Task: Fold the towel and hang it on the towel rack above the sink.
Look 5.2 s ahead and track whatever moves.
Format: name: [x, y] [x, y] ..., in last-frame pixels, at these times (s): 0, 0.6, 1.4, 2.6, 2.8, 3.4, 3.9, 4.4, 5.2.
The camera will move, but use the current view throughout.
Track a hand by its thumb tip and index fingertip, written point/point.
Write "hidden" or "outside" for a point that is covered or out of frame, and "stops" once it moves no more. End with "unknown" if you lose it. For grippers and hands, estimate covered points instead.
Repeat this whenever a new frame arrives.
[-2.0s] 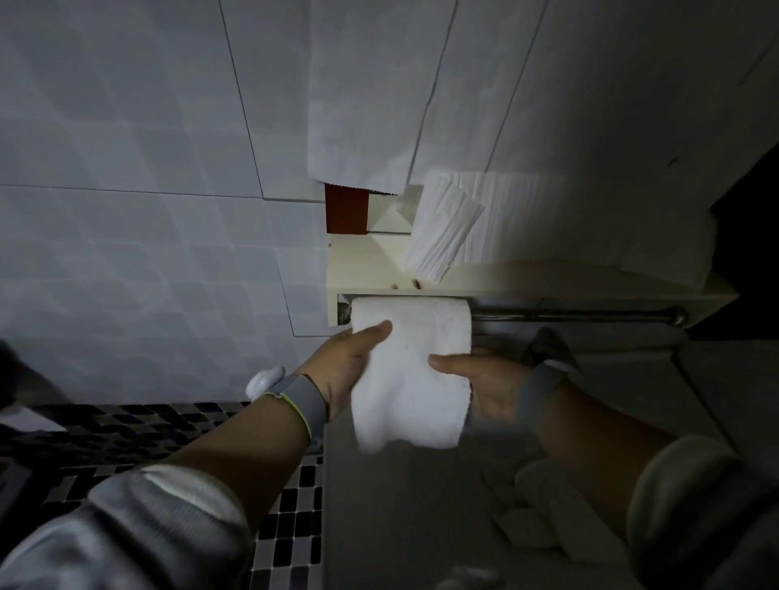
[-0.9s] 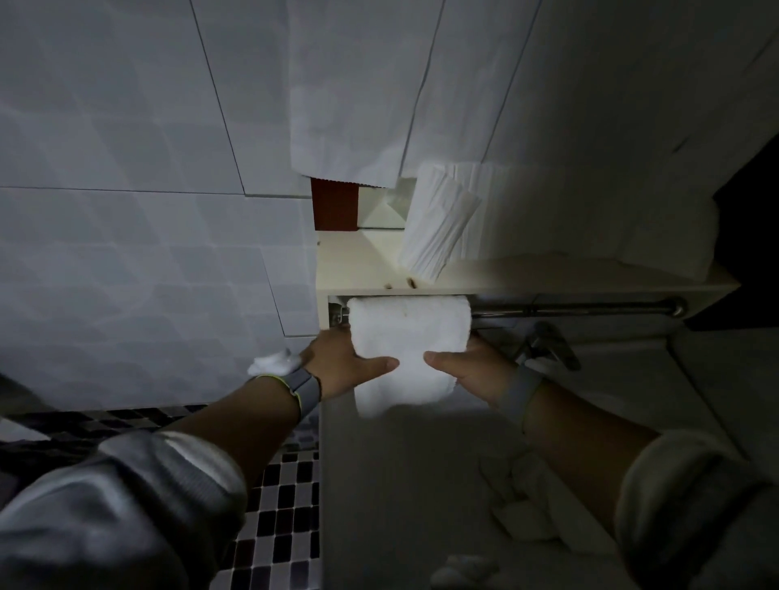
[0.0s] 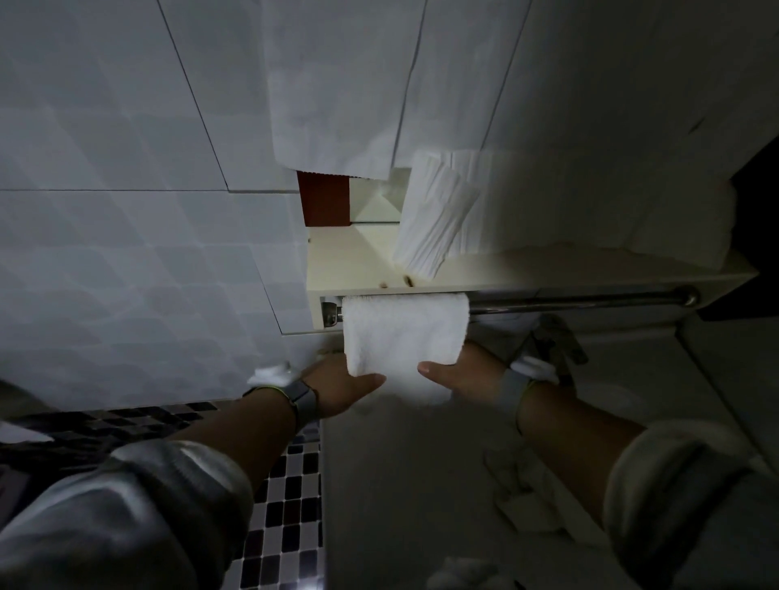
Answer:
white terry towel: [405, 341] [387, 338] [389, 347] [383, 343] stops
stained off-white towel: [536, 493] [536, 493] [536, 493] [536, 493] [536, 493] [536, 493] [719, 494] [625, 502] [610, 476]
left hand: [384, 371]/[376, 360] [356, 372]/[346, 359] [367, 391]/[350, 396] [580, 465]/[550, 476] [630, 469]/[598, 475] [662, 466]/[630, 468] [652, 466]/[617, 464] [657, 472]/[645, 428] [608, 478]/[582, 469]
right hand: [420, 363]/[421, 346] [397, 373]/[398, 357] [410, 390]/[412, 375] [624, 470]/[617, 468] [664, 472]/[659, 475] unknown

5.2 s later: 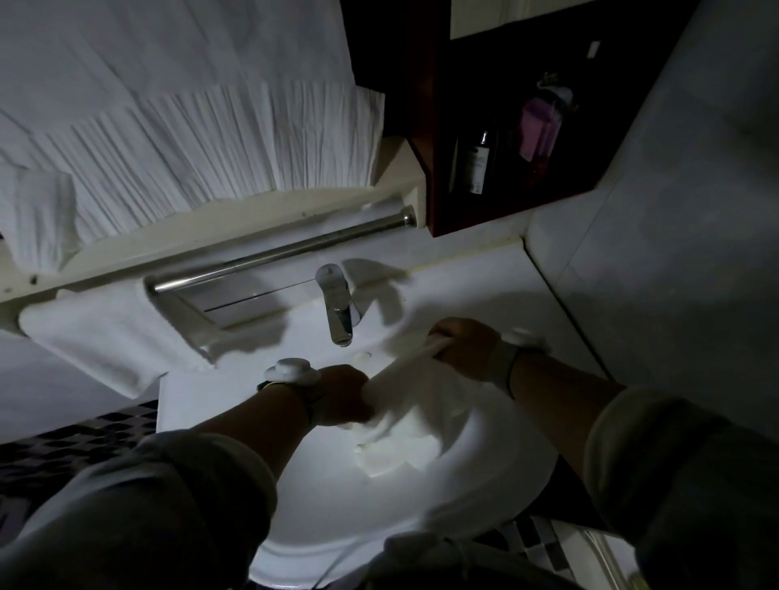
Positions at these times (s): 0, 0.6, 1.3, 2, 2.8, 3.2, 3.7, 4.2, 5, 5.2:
stained off-white towel: [410, 408] [386, 394] [321, 384] [300, 448] [363, 491] [365, 472] [364, 490] [365, 470] [371, 503] [376, 500]
left hand: [372, 413]/[361, 408] [277, 359]/[290, 358] [227, 367]/[221, 334] [171, 421]/[189, 389] [277, 516]/[272, 511] [267, 479]/[269, 480] [266, 564]/[266, 552] [261, 488]/[262, 475] [294, 575]/[296, 545] [283, 554]/[288, 540]
right hand: [426, 348]/[429, 347] [454, 347]/[455, 341] [435, 278]/[440, 285] [457, 358]/[453, 343] [465, 412]/[498, 392] [463, 404]/[479, 417] [466, 477]/[481, 459] [460, 419]/[482, 410] [472, 487]/[482, 463] [486, 503]/[492, 472]

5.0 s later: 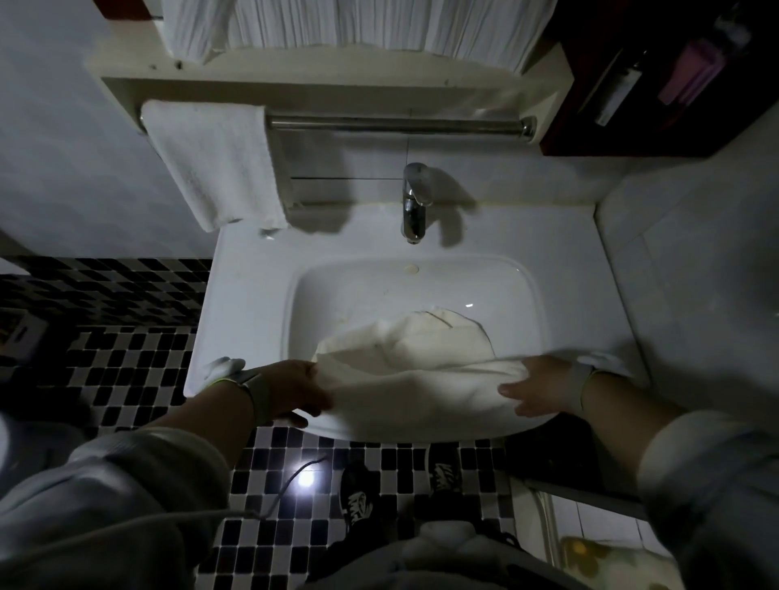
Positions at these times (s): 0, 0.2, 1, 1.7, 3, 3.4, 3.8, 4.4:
stained off-white towel: [414, 375] [416, 376] [419, 367] [424, 276] [420, 320] [425, 378] [431, 355] [432, 376]
left hand: [331, 412]/[330, 396] [316, 400]/[321, 392] [326, 390]/[318, 393] [322, 213]/[311, 217] [309, 304]/[303, 275] [326, 394]/[312, 388] [320, 338]/[332, 334] [309, 393]/[327, 386]
right hand: [496, 394]/[505, 382] [506, 409]/[513, 391] [509, 390]/[522, 386] [545, 221]/[548, 248] [515, 341]/[531, 343] [529, 388]/[532, 389] [542, 337]/[538, 335] [533, 407]/[546, 401]

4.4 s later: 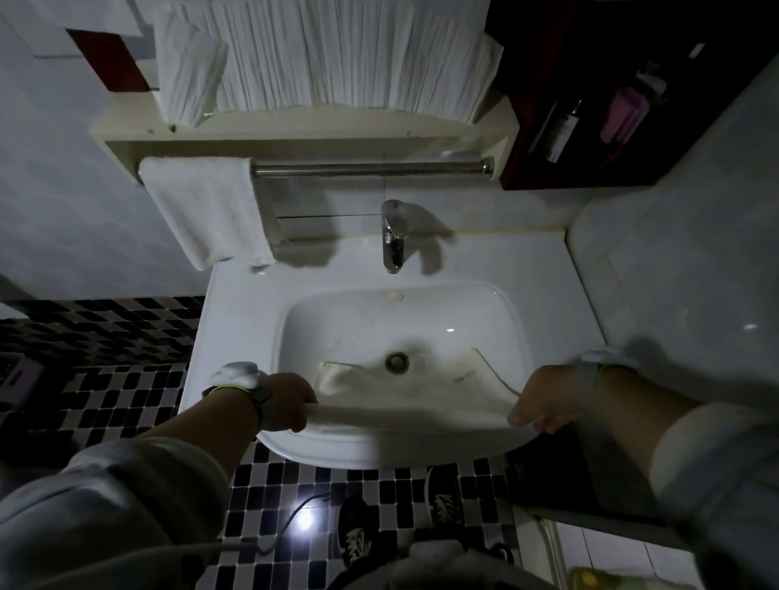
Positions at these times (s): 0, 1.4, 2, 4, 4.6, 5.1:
stained off-white towel: [414, 399] [402, 411] [400, 413] [402, 422] [409, 423] [417, 416]
left hand: [295, 421]/[314, 414] [312, 443]/[308, 439] [310, 445]/[308, 424] [307, 426]/[300, 418] [354, 444]/[355, 420] [336, 413]/[335, 419]
right hand: [510, 424]/[525, 419] [488, 419]/[499, 397] [486, 431]/[496, 420] [481, 408]/[492, 394] [461, 437]/[468, 412] [485, 392]/[486, 395]

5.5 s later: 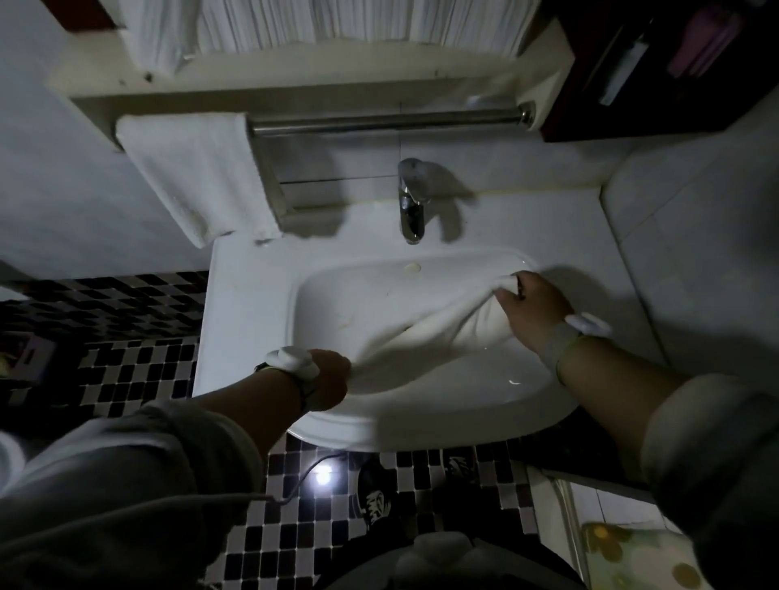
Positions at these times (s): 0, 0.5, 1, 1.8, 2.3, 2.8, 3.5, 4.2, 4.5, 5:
stained off-white towel: [438, 338] [416, 342] [387, 309] [347, 201] [317, 181] [328, 194] [337, 193] [331, 170] [333, 180] [345, 179]
right hand: [499, 285]/[499, 290] [383, 285]/[389, 287] [415, 220]/[462, 240] [360, 131]/[356, 130] [349, 86]/[340, 111] [345, 112]/[340, 136] [348, 114]/[341, 141] [352, 130]/[350, 143] [346, 170]/[353, 161] [362, 204]/[375, 188]

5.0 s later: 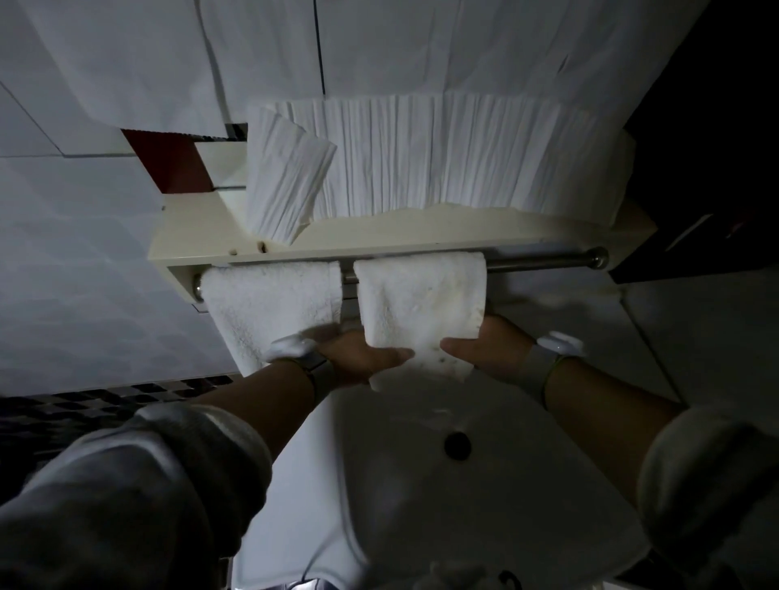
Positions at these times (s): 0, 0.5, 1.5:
stained off-white towel: [421, 313] [416, 308] [403, 304]
left hand: [413, 347]/[400, 339] [388, 349]/[378, 349] [375, 347]/[358, 356]
right hand: [442, 341]/[446, 317] [431, 349]/[439, 317] [409, 343]/[435, 324]

